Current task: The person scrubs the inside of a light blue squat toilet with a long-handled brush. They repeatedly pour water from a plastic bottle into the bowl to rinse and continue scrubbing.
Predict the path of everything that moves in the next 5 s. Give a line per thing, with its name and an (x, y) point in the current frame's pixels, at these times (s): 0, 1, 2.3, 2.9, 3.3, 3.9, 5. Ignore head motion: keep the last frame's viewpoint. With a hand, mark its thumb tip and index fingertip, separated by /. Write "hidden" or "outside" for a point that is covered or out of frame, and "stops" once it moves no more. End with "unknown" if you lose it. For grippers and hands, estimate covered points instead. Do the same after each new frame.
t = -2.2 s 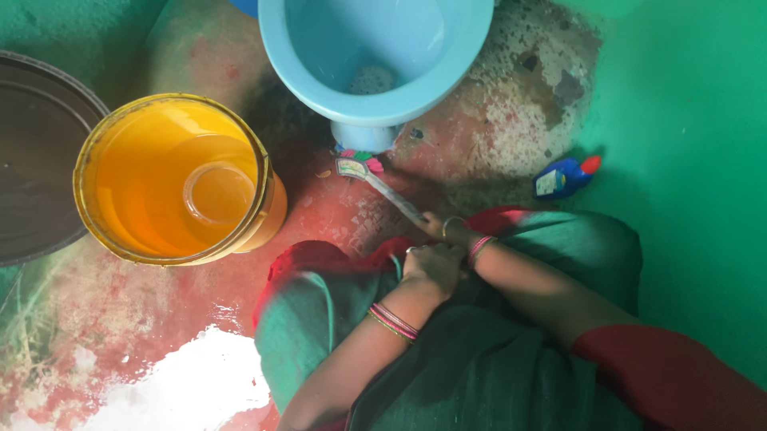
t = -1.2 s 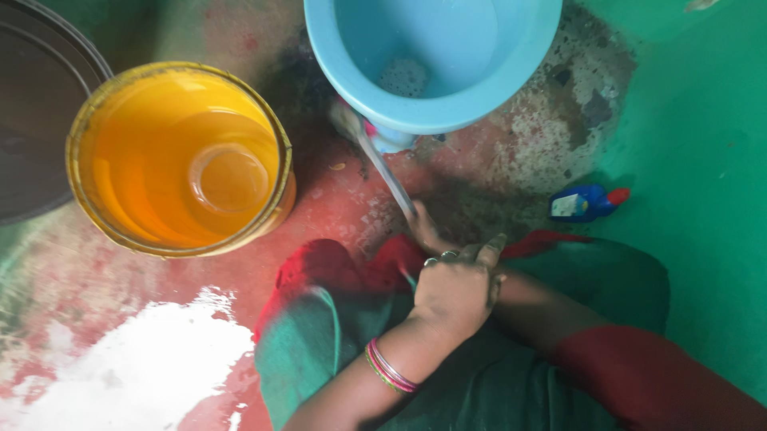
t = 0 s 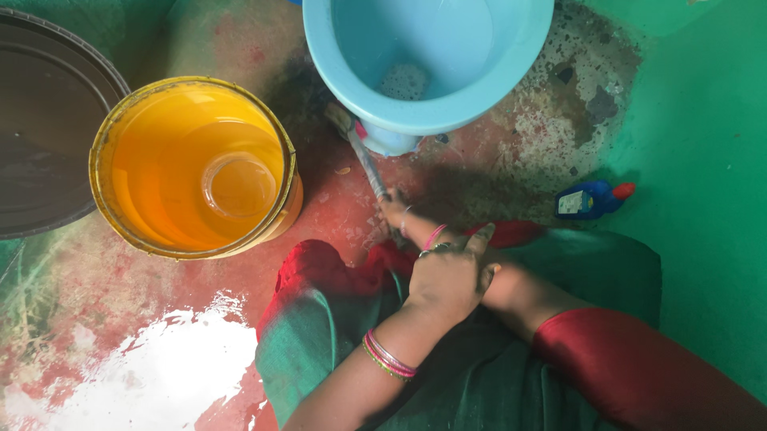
long-handled brush with pink and green bristles: (369, 170) (425, 184) (407, 180) (465, 170) (441, 182) (434, 181) (412, 194)
left hand: (493, 272)/(483, 229) (490, 255)/(479, 219) (505, 254)/(495, 219) (501, 259)/(482, 255) (480, 272)/(471, 269) (439, 157)/(440, 146) (425, 138)/(427, 122)
right hand: (412, 234)/(413, 238) (453, 205)/(453, 191) (431, 207)/(436, 193) (456, 202)/(460, 190) (430, 203)/(437, 195) (429, 203)/(438, 194) (430, 202)/(445, 192)

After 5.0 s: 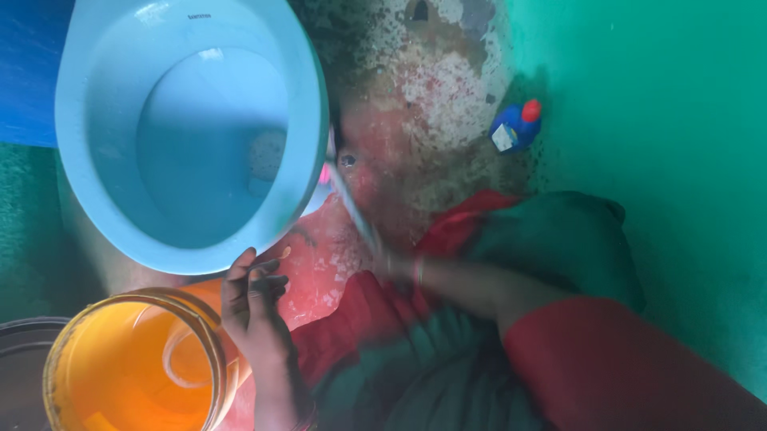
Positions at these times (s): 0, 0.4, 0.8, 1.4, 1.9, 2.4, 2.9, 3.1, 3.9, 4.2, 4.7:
long-handled brush with pink and green bristles: (354, 212) (363, 175) (339, 260) (358, 182) (352, 196) (324, 231) (317, 226) (312, 226) (267, 326) (340, 243) (353, 238)
left hand: (257, 269)/(252, 246) (261, 270)/(256, 249) (251, 279)/(246, 261) (228, 330)/(217, 307) (241, 321)/(233, 297) (258, 321)/(243, 290) (224, 352)/(193, 323) (211, 358)/(175, 329) (176, 361)/(168, 349) (239, 319)/(241, 302) (383, 321)/(361, 277)
right hand: (373, 208)/(382, 184) (372, 207)/(381, 181) (356, 252)/(363, 224) (359, 226)/(364, 192) (354, 232)/(353, 209) (309, 282)/(311, 287) (307, 262)/(312, 263) (309, 256)/(313, 257) (291, 338)/(292, 342) (340, 249)/(351, 256) (358, 251)/(369, 259)

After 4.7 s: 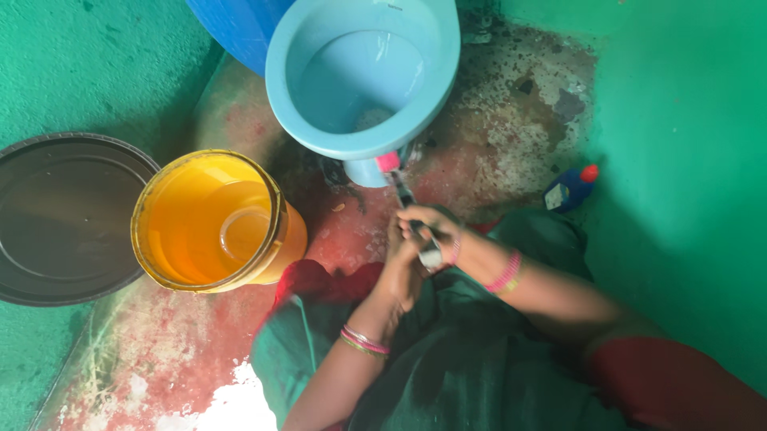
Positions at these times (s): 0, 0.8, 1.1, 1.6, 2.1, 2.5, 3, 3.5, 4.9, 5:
long-handled brush with pink and green bristles: (406, 201) (389, 198) (409, 208) (391, 189) (435, 217) (418, 208) (392, 198) (402, 224) (337, 208) (340, 204)
left hand: (423, 233)/(411, 214) (403, 204)/(389, 193) (433, 252)/(405, 215) (413, 203)/(391, 183) (486, 274)/(438, 222) (454, 243)/(421, 213) (417, 229)/(392, 203) (453, 280)/(404, 235) (376, 210)/(380, 203) (374, 203)/(379, 196)
right hand: (404, 213)/(409, 223) (387, 197)/(387, 203) (416, 225)/(416, 234) (393, 192)/(393, 198) (447, 234)/(446, 242) (426, 217)/(423, 222) (398, 208)/(397, 214) (418, 246)/(415, 251) (399, 235)/(391, 191) (399, 226)/(389, 193)

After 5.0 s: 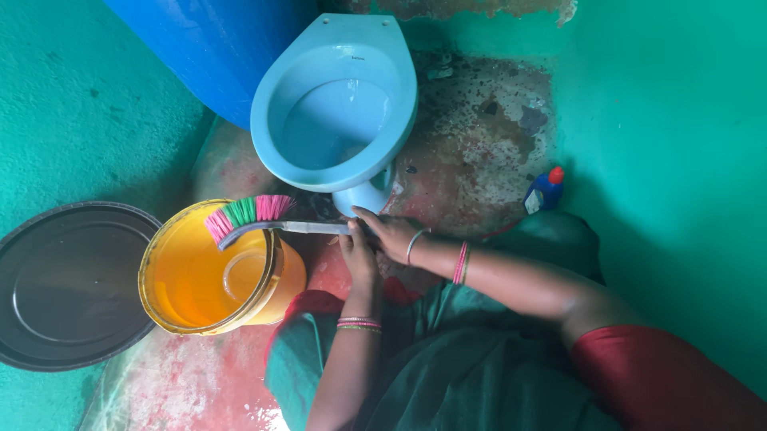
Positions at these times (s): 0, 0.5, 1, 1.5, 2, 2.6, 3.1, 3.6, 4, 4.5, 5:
long-handled brush with pink and green bristles: (321, 227) (480, 140) (484, 159) (446, 166) (417, 182) (436, 169) (447, 167) (431, 177) (384, 191) (425, 177) (387, 193)
left hand: (353, 224)/(358, 218) (418, 229)/(413, 219) (424, 222)/(434, 228) (421, 220)/(431, 228) (421, 220)/(431, 228) (421, 220)/(431, 228) (424, 221)/(436, 229) (423, 223)/(436, 232) (421, 223)/(433, 231) (421, 222)/(434, 229) (374, 221)/(387, 224)
right hand: (375, 240)/(362, 212) (490, 154)/(499, 144) (487, 168)/(498, 158) (453, 173)/(464, 163) (421, 189)/(433, 178) (436, 178)/(448, 164) (444, 177)/(460, 168) (430, 186)/(446, 174) (389, 197)/(404, 185) (427, 184)/(442, 181) (382, 199)/(399, 191)

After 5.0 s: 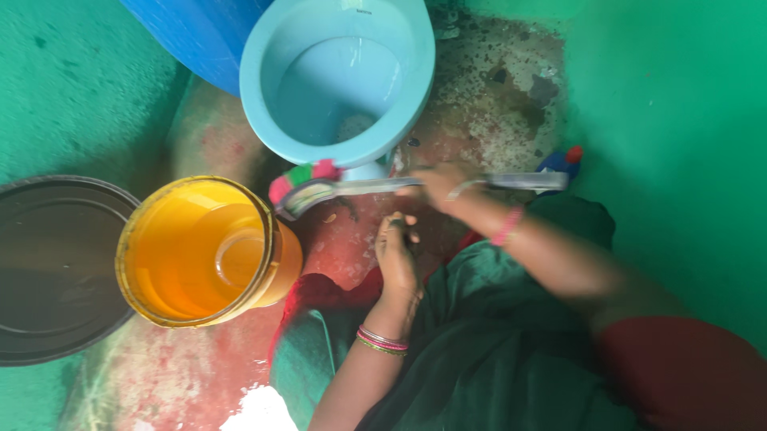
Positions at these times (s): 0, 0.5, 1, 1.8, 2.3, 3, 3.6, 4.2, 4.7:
long-handled brush with pink and green bristles: (405, 183) (425, 192) (334, 214) (242, 165) (257, 230) (291, 269) (367, 142) (316, 164) (331, 132)
clear plastic bottle: (240, 257) (240, 257) (240, 257) (240, 257) (240, 257) (240, 257) (240, 257) (240, 257) (244, 280)
yellow bucket: (201, 253) (201, 253) (201, 253) (201, 253) (201, 253) (201, 253) (210, 241) (200, 266) (200, 284)
left hand: (395, 217)/(410, 221) (406, 220)/(416, 220) (340, 208)/(306, 206) (249, 159)/(244, 143) (261, 227)/(256, 212) (282, 247)/(289, 243) (288, 225)/(265, 206) (268, 290)/(253, 302) (270, 297)/(226, 274)
right hand: (402, 191)/(417, 181) (438, 200)/(449, 192) (385, 248)/(368, 227) (391, 214)/(375, 201) (396, 222)/(379, 209) (395, 236)/(376, 227) (407, 201)/(398, 167) (371, 214)/(357, 167) (393, 159)/(366, 124)

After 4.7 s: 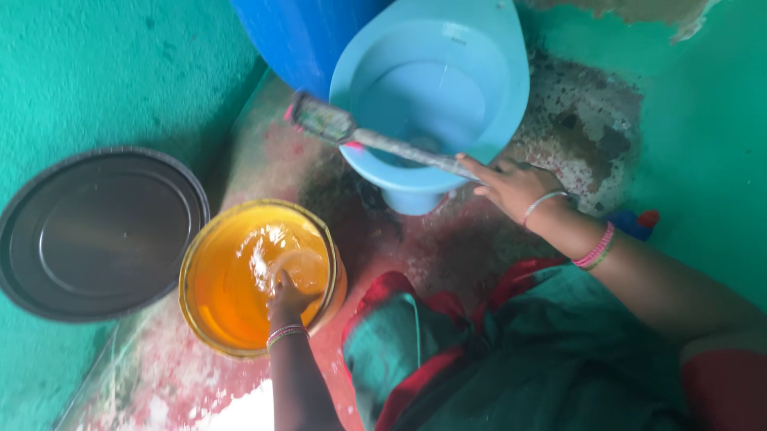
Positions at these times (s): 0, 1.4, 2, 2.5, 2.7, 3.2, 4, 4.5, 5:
long-handled brush with pink and green bristles: (425, 158) (569, 65) (589, 60) (525, 55) (429, 55) (507, 26) (404, 129) (422, 91) (482, 157)
clear plastic bottle: (297, 275) (391, 188) (473, 163) (407, 230) (382, 231) (379, 223) (373, 225) stops
left hand: (320, 296)/(281, 266) (370, 157)/(339, 163) (458, 101)/(423, 118) (385, 202)/(361, 215) (381, 211)/(355, 223) (385, 209)/(356, 219) (385, 210)/(353, 219) stops
right hand: (481, 194)/(463, 157) (576, 137)/(594, 117) (589, 138)/(612, 118) (540, 111)/(543, 80) (456, 116)/(445, 68) (512, 87)/(512, 52) (463, 180)/(443, 140) (455, 142)/(447, 105) (563, 196)/(530, 160)

